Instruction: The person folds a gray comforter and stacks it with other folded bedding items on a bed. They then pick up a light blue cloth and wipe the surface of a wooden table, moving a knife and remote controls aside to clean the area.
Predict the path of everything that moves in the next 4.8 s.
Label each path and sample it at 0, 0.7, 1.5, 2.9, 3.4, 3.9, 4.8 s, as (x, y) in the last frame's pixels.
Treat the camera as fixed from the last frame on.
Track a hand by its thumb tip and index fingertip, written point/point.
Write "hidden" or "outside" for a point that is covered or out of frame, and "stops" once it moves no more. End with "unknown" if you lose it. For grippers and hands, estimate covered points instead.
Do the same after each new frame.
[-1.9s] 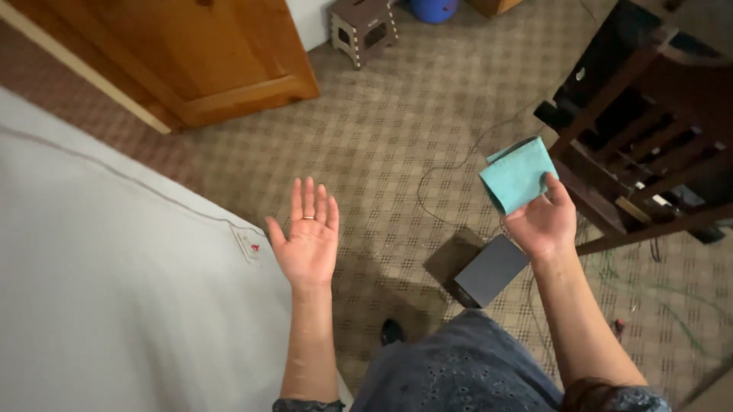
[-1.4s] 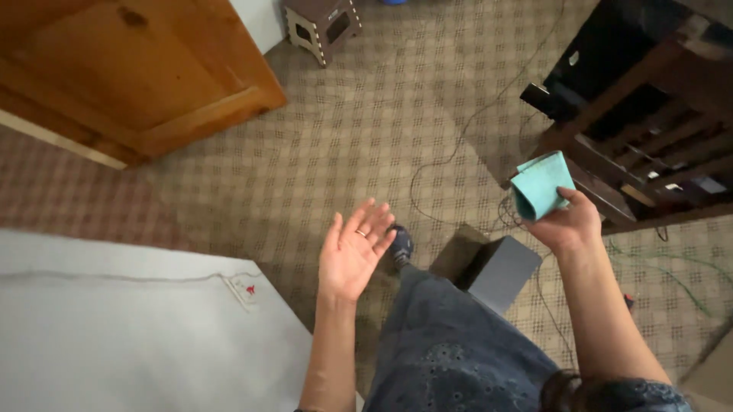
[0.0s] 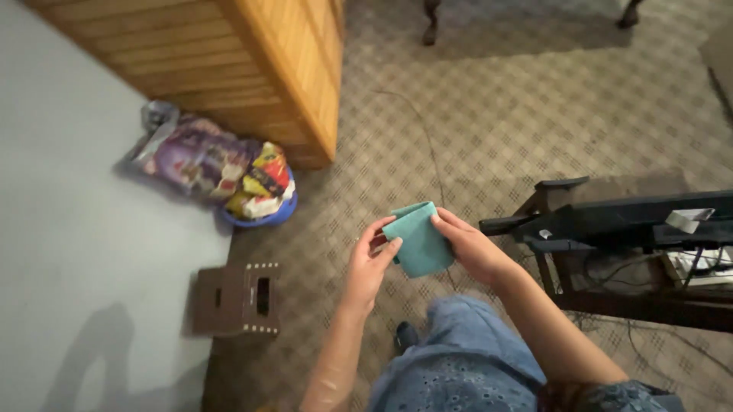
light blue cloth: (419, 240) (448, 78) outside outside outside outside outside
left hand: (400, 243)/(395, 223) (447, 57)/(444, 58) outside outside outside outside outside
right hand: (436, 215)/(420, 210) (460, 82)/(467, 72) outside outside outside outside outside

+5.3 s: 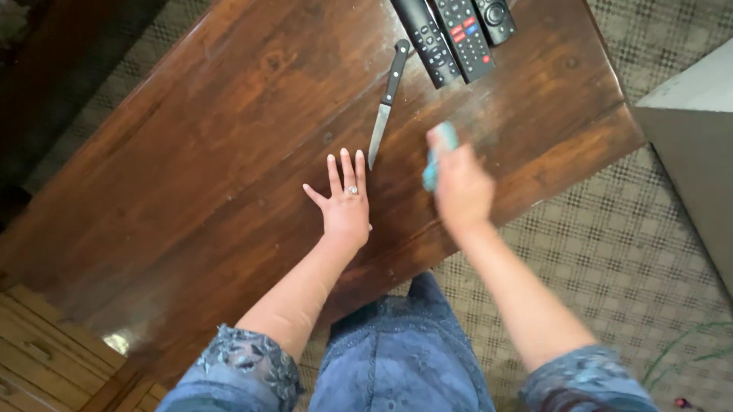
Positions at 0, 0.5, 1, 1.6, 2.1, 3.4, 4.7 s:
light blue cloth: (439, 157) (528, 112) (517, 143) (564, 100) (544, 161) (343, 319) (232, 318)
left hand: (369, 229)/(356, 155) (368, 228)/(357, 153) (368, 228)/(357, 151) (367, 229)/(356, 151) (370, 229)/(357, 151) (311, 344)/(319, 295) (205, 303)/(183, 280)
right hand: (441, 161)/(438, 138) (540, 120)/(522, 89) (527, 140)/(552, 115) (571, 114)/(563, 84) (552, 158)/(580, 139) (352, 316)/(362, 302) (227, 332)/(212, 315)

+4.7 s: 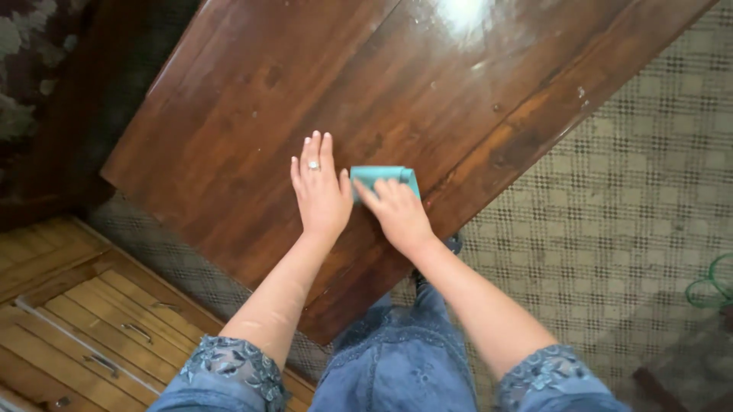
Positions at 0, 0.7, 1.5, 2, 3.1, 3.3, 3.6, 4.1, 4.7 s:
light blue cloth: (385, 182) outside (471, 21) (477, 31) outside (488, 1) outside (353, 143) (380, 124)
left hand: (349, 173)/(327, 135) (377, 185)/(349, 99) (377, 185)/(349, 102) (362, 175)/(349, 101) (352, 157)/(353, 99) (353, 157)/(354, 98) (359, 170)/(350, 97) (362, 213)/(291, 170) (281, 232)/(266, 218)
right hand: (381, 203)/(362, 181) outside (472, 31)/(469, 17) (476, 49)/(467, 35) outside outside (400, 13)/(411, 1) (350, 160)/(338, 156) (370, 143)/(371, 120)

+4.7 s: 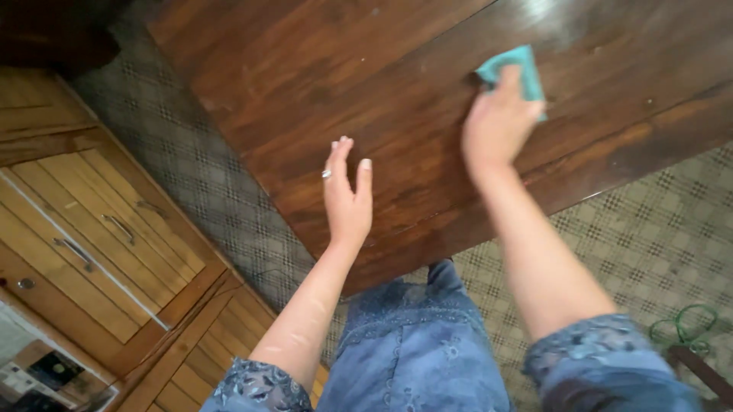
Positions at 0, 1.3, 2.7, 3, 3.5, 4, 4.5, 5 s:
light blue cloth: (514, 76) (545, 178) (451, 72) (259, 51) (279, 62) (269, 112) (267, 80) outside
left hand: (363, 165)/(348, 143) (403, 206)/(382, 184) (232, 136)/(239, 123) (187, 106)/(189, 96) (239, 119)/(208, 73) (262, 145)/(209, 68) (262, 144)/(207, 77) (269, 150)/(205, 70)
right hand: (491, 94)/(508, 67) (522, 198)/(529, 160) (430, 73)/(457, 51) (259, 76)/(250, 32) (284, 81)/(270, 64) (264, 130)/(257, 109) (264, 106)/(256, 83) outside

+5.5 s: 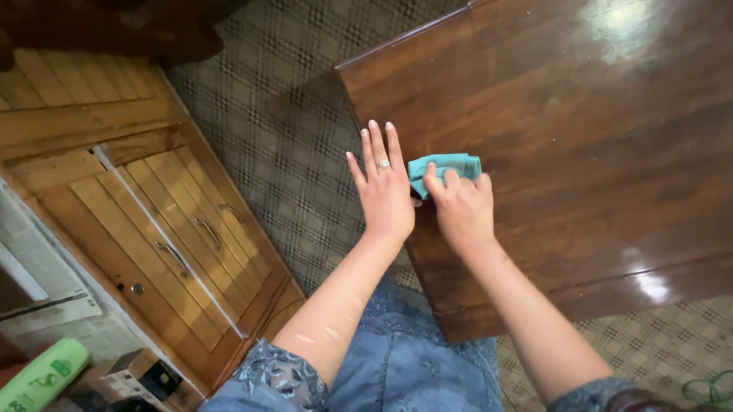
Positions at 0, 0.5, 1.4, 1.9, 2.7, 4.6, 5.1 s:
light blue cloth: (443, 172) (515, 34) (728, 37) (535, 77) outside outside outside
left hand: (414, 195)/(386, 122) (416, 199)/(382, 122) (473, 139)/(494, 58) (481, 154)/(491, 66) (477, 162)/(490, 65) (578, 74)/outside (587, 71)/outside
right hand: (441, 187)/(431, 167) (508, 39)/(509, 36) (689, 32)/(690, 23) (528, 94)/(537, 56) outside outside (712, 10)/outside

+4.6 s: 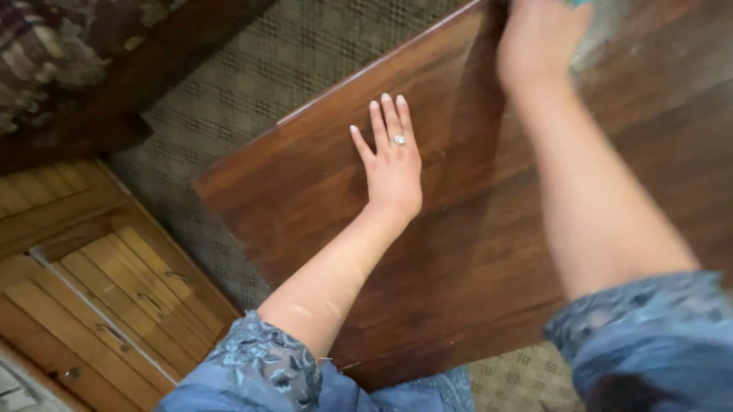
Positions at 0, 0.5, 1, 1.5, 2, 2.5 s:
light blue cloth: (578, 3) (495, 94) (476, 145) (546, 40) (595, 123) (414, 240)
left hand: (396, 163)/(398, 99) (400, 161)/(399, 96) (401, 156)/(400, 99) (400, 161)/(401, 95) (409, 184)/(401, 96) (371, 272)/(354, 243)
right hand: (518, 26)/(508, 17) (482, 108)/(477, 93) (467, 153)/(465, 136) (558, 61)/(558, 31) (572, 138)/(591, 109) (391, 256)/(406, 232)

